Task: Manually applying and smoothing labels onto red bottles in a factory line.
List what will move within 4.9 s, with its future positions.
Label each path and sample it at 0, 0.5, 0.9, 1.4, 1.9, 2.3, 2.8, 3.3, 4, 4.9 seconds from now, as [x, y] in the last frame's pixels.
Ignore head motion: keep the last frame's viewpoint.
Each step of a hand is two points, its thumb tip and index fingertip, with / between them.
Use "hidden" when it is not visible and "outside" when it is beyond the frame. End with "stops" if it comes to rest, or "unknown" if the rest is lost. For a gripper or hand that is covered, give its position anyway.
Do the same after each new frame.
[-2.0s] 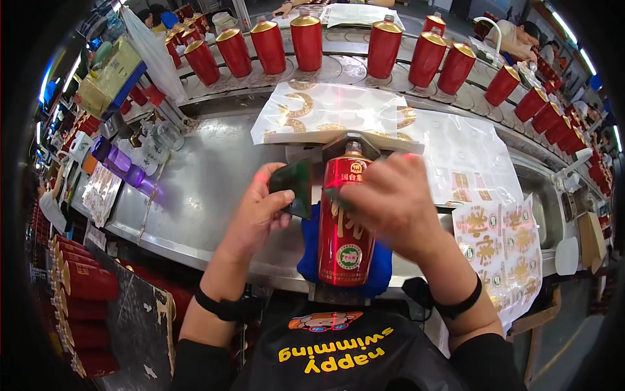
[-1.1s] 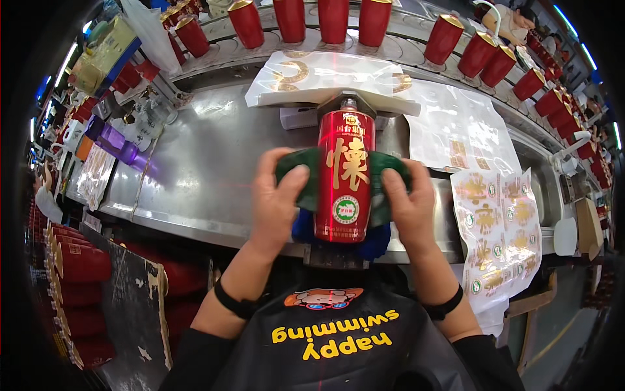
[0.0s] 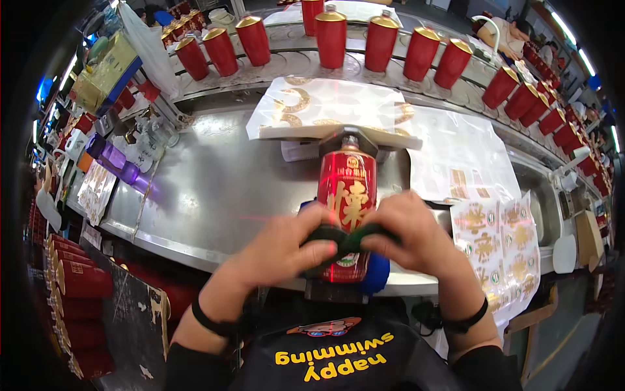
red bottle with gold lettering: [347, 210] [347, 210] [347, 210] [347, 210] [347, 210] [350, 205] [345, 208] [343, 211] [353, 211] [340, 199]
dark green scraper: [327, 238] [313, 192] [313, 187] [312, 238] [267, 213] stops
dark green scraper: [365, 236] [379, 191] [383, 189] [391, 226] hidden hidden hidden hidden hidden hidden
square gold character decal: hidden hidden hidden hidden hidden [481, 176] [488, 178] [505, 168] [458, 132] [348, 183]
left hand: [332, 251]/[332, 226] [317, 190]/[311, 174] [311, 175]/[308, 165] [308, 238]/[306, 221] [266, 219]/[259, 197] [323, 274]/[302, 216] [330, 278]/[303, 218] [328, 279]/[303, 219] [338, 280]/[323, 215] [345, 256]/[313, 173]
right hand: [368, 245]/[369, 226] [374, 192]/[380, 182] [385, 173]/[383, 175] [391, 217]/[394, 211] [457, 203]/[447, 177] [494, 197]/[483, 187] [504, 193]/[490, 185] [512, 170]/[514, 164] [458, 131]/[462, 134] [355, 190]/[365, 181]

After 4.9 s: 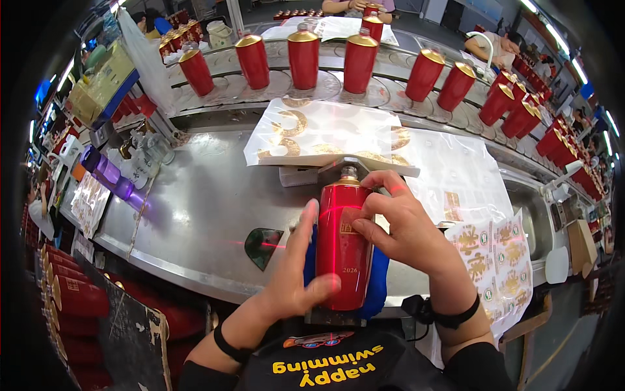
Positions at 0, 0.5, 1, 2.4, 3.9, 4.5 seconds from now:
red bottle with gold lettering: [345, 242] [288, 224] [239, 208] [186, 194] [141, 177] [139, 178]
square gold character decal: [351, 222] [298, 203] [257, 195] [204, 185] [165, 168] [162, 169]
left hand: [347, 294]/[316, 211] [288, 200]/[280, 175] [252, 201]/[244, 169] [196, 192]/[196, 164] [156, 227]/[145, 182] [154, 228]/[142, 183]
right hand: [357, 229]/[368, 220] [315, 214]/[312, 186] [260, 224]/[260, 192] [201, 199]/[198, 169] [158, 157]/[154, 148] [159, 149]/[154, 142]

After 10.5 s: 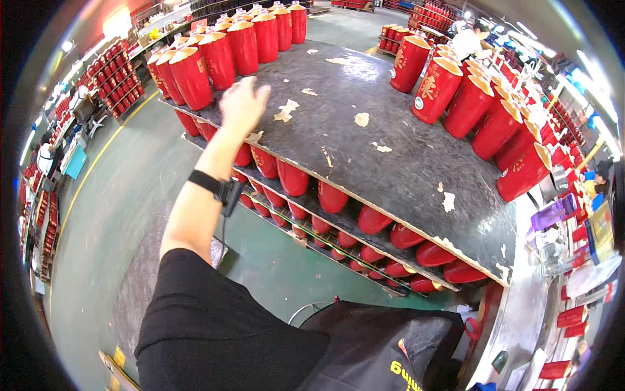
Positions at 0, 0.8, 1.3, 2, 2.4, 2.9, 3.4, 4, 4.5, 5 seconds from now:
plain red bottle with gold shoulder: hidden [533, 386] [532, 373] [517, 358] [520, 358] [526, 357] [518, 371] stops
dark green scraper: hidden outside [543, 383] hidden hidden hidden hidden hidden hidden hidden
left hand: [268, 90]/[254, 82] outside/[551, 362] [528, 350]/[524, 347] [541, 327]/[529, 349] [540, 328]/[531, 349] [546, 342]/[543, 338] [504, 378]/[537, 354] [504, 382]/[536, 351] [492, 386]/[535, 357] [497, 385]/[537, 358]

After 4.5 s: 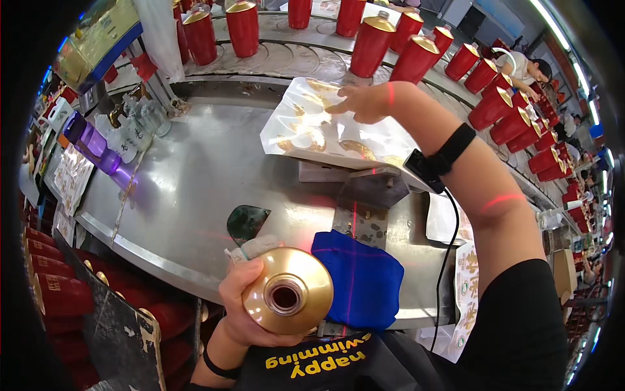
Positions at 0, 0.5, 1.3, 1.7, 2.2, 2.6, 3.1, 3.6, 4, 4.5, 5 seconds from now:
plain red bottle with gold shoulder: [288, 290] [289, 287] [281, 279] [278, 273] [283, 272] [280, 270] [275, 274] stops
curved gold ring decal: hidden [390, 129] [417, 137] [455, 170] [453, 171] [459, 178] [465, 181] [465, 181] [469, 171] [477, 175] [483, 184]
left hand: [315, 333]/[255, 267] [314, 331]/[256, 261] [296, 315]/[216, 245] [295, 312]/[218, 239] [303, 309]/[234, 237] [297, 309]/[223, 229] [291, 314]/[214, 233] [290, 316]/[210, 233] [287, 313]/[207, 234] stops
right hand: [362, 115]/[329, 111] [429, 146]/[400, 142] [423, 141]/[426, 142] [459, 171]/[465, 176] [460, 178]/[462, 180] [461, 181]/[472, 185] [470, 187]/[476, 185] [474, 180]/[475, 178] [479, 163]/[479, 161] [491, 170]/[491, 170] [501, 176]/[503, 174]

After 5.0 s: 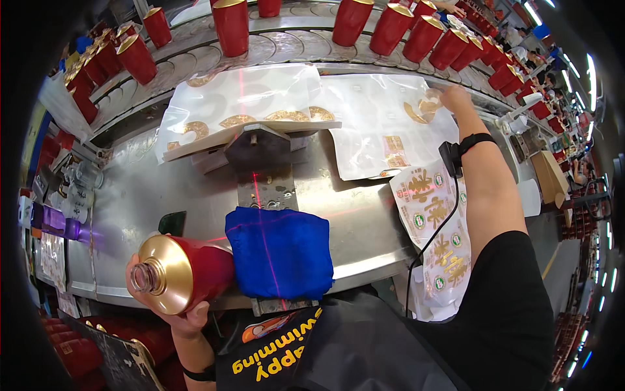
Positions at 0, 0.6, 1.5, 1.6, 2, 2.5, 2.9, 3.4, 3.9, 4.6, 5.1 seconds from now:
plain red bottle with gold shoulder: [183, 274] [184, 273] [183, 272] [186, 263] [187, 259] [172, 273] [172, 264] [164, 260] [157, 256] [147, 247] [145, 241]
dark green scraper: hidden hidden hidden hidden [225, 185] [223, 233] [217, 259] [189, 228] [177, 226] [167, 216] [162, 214]
curved gold ring decal: [423, 108] [442, 116] [375, 97] [383, 99] [174, 163] [170, 262] [172, 258] [163, 255] [157, 250] [147, 242] [145, 234]
left hand: [202, 307]/[128, 257] [199, 307]/[127, 260] [215, 299]/[141, 257] [226, 295]/[149, 248] [228, 277]/[147, 240] [147, 307]/[148, 223] [158, 282]/[146, 221] [152, 278]/[137, 219] unknown
right hand: [441, 94]/[444, 91] [464, 115]/[468, 110] [389, 97]/[394, 94] [388, 92]/[395, 92] [181, 127]/[185, 139] [193, 242]/[212, 240] [179, 225]/[182, 222] [169, 248]/[169, 214] [158, 247]/[159, 209] [148, 240]/[152, 201] [147, 241]/[147, 194]

